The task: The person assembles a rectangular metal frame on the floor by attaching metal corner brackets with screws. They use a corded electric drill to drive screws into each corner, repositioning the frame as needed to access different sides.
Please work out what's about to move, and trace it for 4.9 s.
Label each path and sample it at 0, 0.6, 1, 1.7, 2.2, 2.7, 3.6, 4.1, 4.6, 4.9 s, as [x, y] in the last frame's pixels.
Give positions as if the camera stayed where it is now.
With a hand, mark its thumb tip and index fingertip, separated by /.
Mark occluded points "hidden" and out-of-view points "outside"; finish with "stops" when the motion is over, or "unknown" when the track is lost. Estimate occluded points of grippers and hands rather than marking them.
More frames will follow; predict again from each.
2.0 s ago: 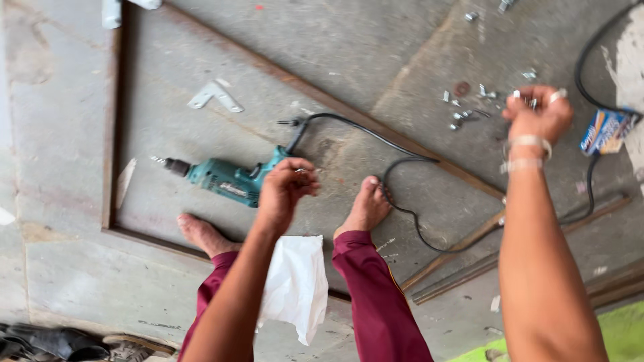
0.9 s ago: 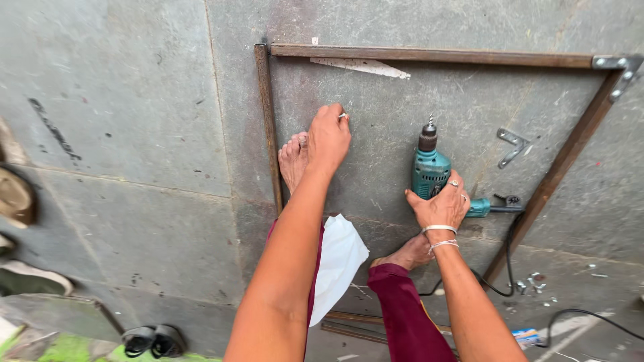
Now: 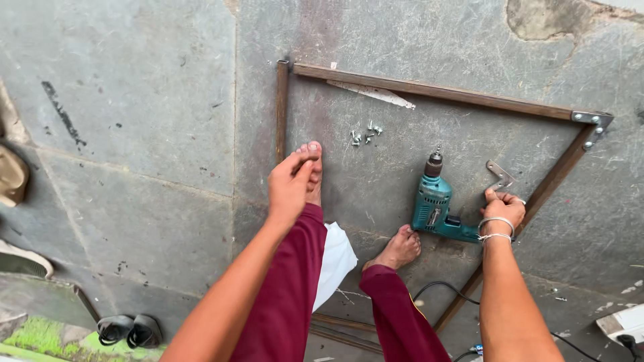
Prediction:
L-shaped metal corner bracket: [502, 178] [478, 153] [317, 108] [300, 72] [283, 65] [271, 56] [268, 57] [264, 56] [259, 45] [259, 45]
left hand: [311, 162]/[317, 155] [285, 149]/[292, 145] [272, 129]/[279, 121] [313, 111]/[303, 95] [318, 100]/[302, 98] [310, 98]/[302, 96] [309, 95]/[301, 93] [309, 94]/[300, 92] [302, 95]/[292, 98] [300, 142]/[299, 137]
right hand: [488, 179]/[495, 187] [494, 173]/[502, 160] [374, 119]/[368, 108] [357, 82]/[353, 72] [341, 80]/[340, 69] [323, 83]/[320, 66] [320, 76]/[322, 72] [322, 78]/[320, 68] [336, 98]/[341, 64] [455, 214]/[490, 200]

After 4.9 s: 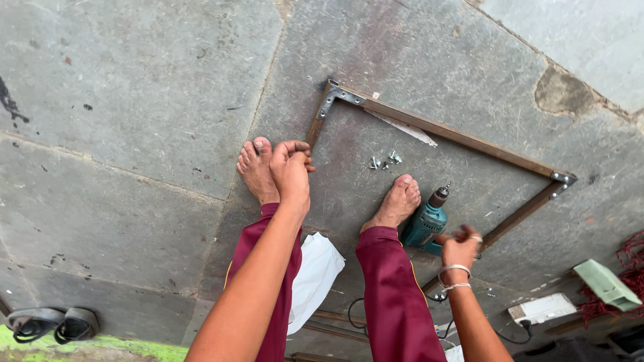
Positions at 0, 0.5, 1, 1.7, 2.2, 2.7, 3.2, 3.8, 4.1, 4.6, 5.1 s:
teal corded electric drill: [427, 223] [446, 235] hidden hidden hidden [334, 96] hidden [267, 50] [264, 31] hidden hidden
silver screw: hidden hidden hidden [369, 152] [369, 165] [372, 132] [363, 118] [365, 112] [367, 112] [362, 109] [361, 114]
left hand: [306, 152]/[305, 146] [337, 160]/[345, 158] [354, 132]/[362, 138] [355, 128]/[367, 140] [357, 143]/[369, 154] [341, 114]/[338, 84] [343, 106]/[354, 94] [344, 107]/[357, 87] [343, 108]/[357, 85] [389, 141]/[380, 162] [388, 147]/[385, 163]
right hand: [435, 232]/[463, 222] [425, 225]/[462, 224] [416, 255]/[433, 190] [435, 334]/[424, 197] [420, 342]/[437, 221] [421, 267]/[434, 193] [405, 252]/[422, 179] [406, 239]/[416, 168] [401, 236]/[420, 169] [393, 222]/[402, 152] [400, 228]/[404, 155]

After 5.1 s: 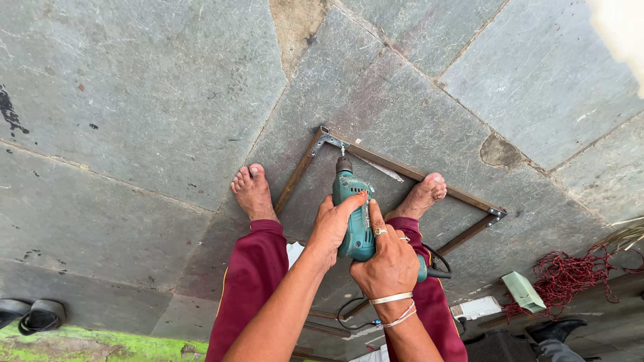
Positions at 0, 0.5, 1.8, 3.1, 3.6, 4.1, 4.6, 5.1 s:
teal corded electric drill: [354, 213] [356, 213] [354, 209] [384, 213] [391, 207] [415, 206] [384, 218] [385, 214]
silver screw: hidden hidden hidden hidden hidden [357, 189] [313, 157] [316, 157]
left hand: [363, 192]/[359, 199] [365, 192]/[353, 200] [343, 168]/[347, 198] [325, 144]/[319, 145] [326, 150]/[314, 147] [358, 181]/[351, 187] [312, 158]/[311, 159] [309, 156]/[313, 151]
right hand: [366, 255]/[374, 199] [364, 252]/[375, 200] [371, 246]/[373, 190] [383, 254]/[407, 204] [400, 259]/[415, 200] [419, 258]/[433, 200] [397, 271]/[396, 220] [395, 268]/[395, 239]

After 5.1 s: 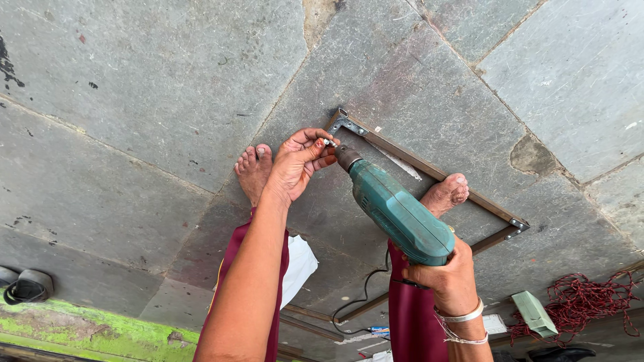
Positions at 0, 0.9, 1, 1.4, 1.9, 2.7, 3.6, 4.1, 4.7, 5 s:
teal corded electric drill: [401, 211] [372, 227] [361, 223] [357, 213] [352, 210] [343, 205] [344, 194] [408, 231] [417, 233] [412, 225]
silver screw: [329, 143] [331, 144] [339, 139] [340, 133] [339, 133] [334, 133] [336, 130] stops
silver screw: hidden hidden hidden hidden hidden hidden hidden hidden [363, 184] [347, 159]
left hand: [322, 141]/[327, 136] [323, 139]/[329, 135] [331, 135]/[336, 135] [333, 134]/[336, 132] [332, 132]/[335, 131] [361, 173]/[342, 182] [360, 161]/[347, 174] [346, 167]/[340, 172] [361, 185]/[356, 187] [344, 158]/[336, 151]
right hand: [407, 273]/[409, 240] [391, 273]/[395, 212] [384, 268]/[384, 208] [377, 259]/[375, 199] [369, 254]/[370, 194] [355, 248]/[363, 189] [359, 239]/[365, 176] [436, 269]/[426, 215] [440, 279]/[433, 220] [428, 281]/[427, 220]

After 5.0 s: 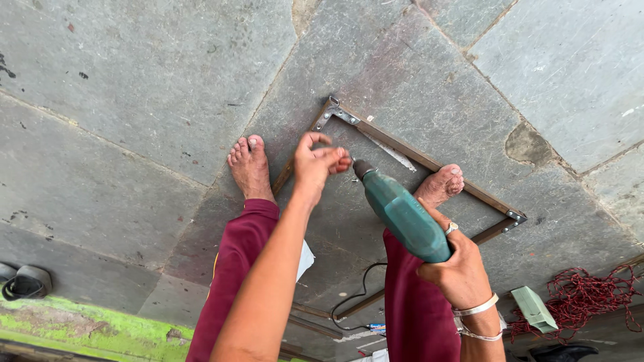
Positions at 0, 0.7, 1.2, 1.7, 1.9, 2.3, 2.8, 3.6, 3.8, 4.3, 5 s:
teal corded electric drill: [404, 214] [402, 206] [367, 210] [364, 199] [364, 197] [361, 193] [344, 190] [352, 186] [390, 198] [442, 213] [428, 207]
silver screw: [343, 153] [336, 146] [340, 133] [347, 127] [346, 126] [345, 126] [339, 119] [341, 115] stops
left hand: [337, 150]/[330, 143] [326, 141]/[332, 135] [334, 128]/[339, 126] [341, 124]/[347, 124] [340, 124]/[347, 124] [338, 123]/[348, 124] [365, 151]/[350, 162] [361, 145]/[352, 158] [343, 159]/[344, 171] [366, 182]/[353, 188] [364, 156]/[348, 173]
right hand: [421, 270]/[419, 209] [412, 271]/[413, 206] [394, 258]/[387, 194] [391, 248]/[381, 183] [392, 243]/[382, 177] [387, 244]/[379, 174] [359, 236]/[365, 167] [364, 229]/[369, 162] [413, 238]/[412, 187] [449, 267]/[460, 208] [438, 260]/[447, 202]

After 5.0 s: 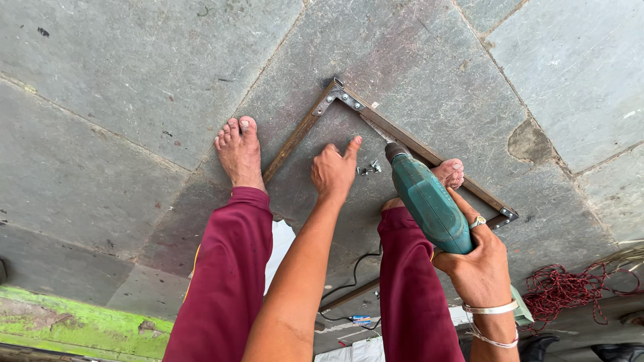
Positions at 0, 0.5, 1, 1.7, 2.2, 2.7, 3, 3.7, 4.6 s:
teal corded electric drill: [430, 201] [422, 195] [422, 193] [397, 198] [386, 197] [381, 202] [384, 198] [344, 200] [330, 192]
silver screw: hidden hidden hidden [319, 129] [325, 131] [322, 136] [323, 132] [325, 124] [317, 113]
left hand: [360, 145]/[342, 163] [376, 144]/[347, 145] [376, 157]/[367, 146] [314, 127]/[321, 126] [317, 120]/[324, 126] [315, 123]/[323, 127] [315, 120]/[323, 125] [319, 120]/[334, 123] [351, 150]/[329, 159]
right hand: [438, 256]/[450, 197] [430, 252]/[440, 186] [432, 250]/[441, 188] [412, 261]/[414, 188] [404, 261]/[403, 186] [408, 259]/[398, 188] [409, 259]/[402, 187] [374, 247]/[359, 181] [348, 238]/[349, 166]

